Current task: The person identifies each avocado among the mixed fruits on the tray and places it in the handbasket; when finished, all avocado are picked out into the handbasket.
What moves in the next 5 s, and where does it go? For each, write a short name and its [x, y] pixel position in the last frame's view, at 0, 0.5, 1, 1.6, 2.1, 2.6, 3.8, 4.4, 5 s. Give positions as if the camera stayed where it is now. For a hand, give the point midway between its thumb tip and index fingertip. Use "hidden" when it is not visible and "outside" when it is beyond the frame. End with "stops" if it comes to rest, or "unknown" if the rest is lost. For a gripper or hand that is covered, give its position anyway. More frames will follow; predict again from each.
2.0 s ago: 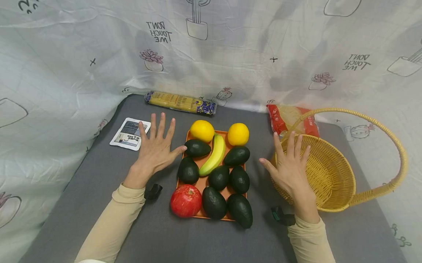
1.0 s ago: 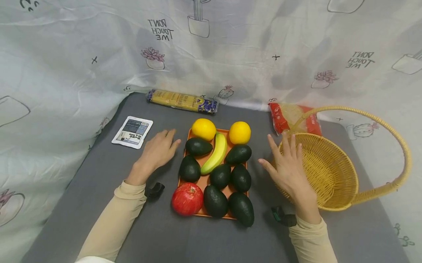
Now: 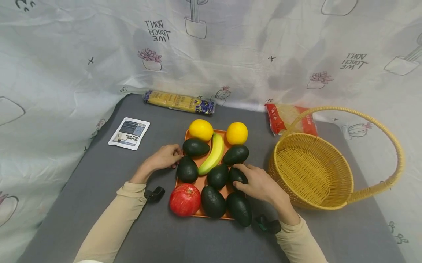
dark green avocado: [237, 177] [292, 154] [286, 166] stops
dark green avocado: [235, 154] [235, 154] [235, 154] [235, 154] [232, 157] [269, 136] [290, 154] stops
dark green avocado: [239, 208] [239, 208] [239, 208] [239, 208] [239, 208] [239, 208] [239, 208] [239, 209] [282, 174]
right hand: [232, 176] [289, 154] [285, 165] [256, 151] [231, 155] [270, 139] [291, 147] [237, 201] [279, 175]

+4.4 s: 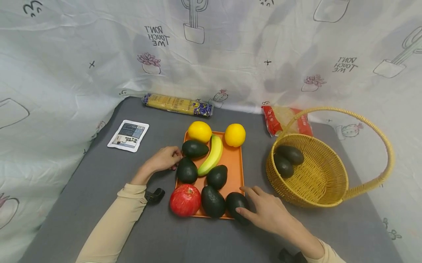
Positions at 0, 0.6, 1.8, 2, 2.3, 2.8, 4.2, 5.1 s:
dark green avocado: [238, 207] [279, 173] [307, 187] stops
dark green avocado: [213, 202] [213, 202] [213, 202] [211, 200] [212, 199] [267, 160] hidden [306, 153]
right hand: [236, 200] [276, 174] [228, 190] [207, 199] [206, 200] [265, 159] unknown

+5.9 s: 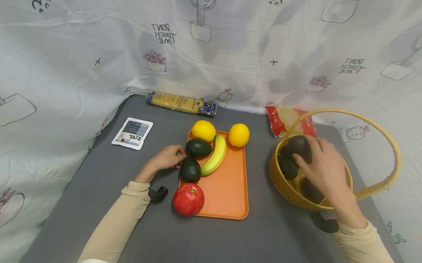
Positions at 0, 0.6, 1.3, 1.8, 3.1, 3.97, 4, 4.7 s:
dark green avocado: [300, 149] [327, 166] [321, 173] [327, 177] stops
dark green avocado: [191, 169] [191, 169] [191, 169] [191, 169] [243, 152] [301, 179] stops
right hand: [298, 148] [330, 170] [325, 171] [260, 157] [240, 152] [298, 179] [298, 179] [251, 155]

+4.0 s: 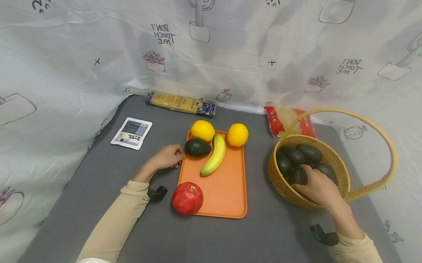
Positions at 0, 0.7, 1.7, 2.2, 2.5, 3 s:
dark green avocado: [197, 147] [197, 147] [196, 150] [240, 141] [297, 147] [312, 163]
right hand: [297, 178] [249, 155] [192, 152] [236, 141] [293, 145] [309, 161]

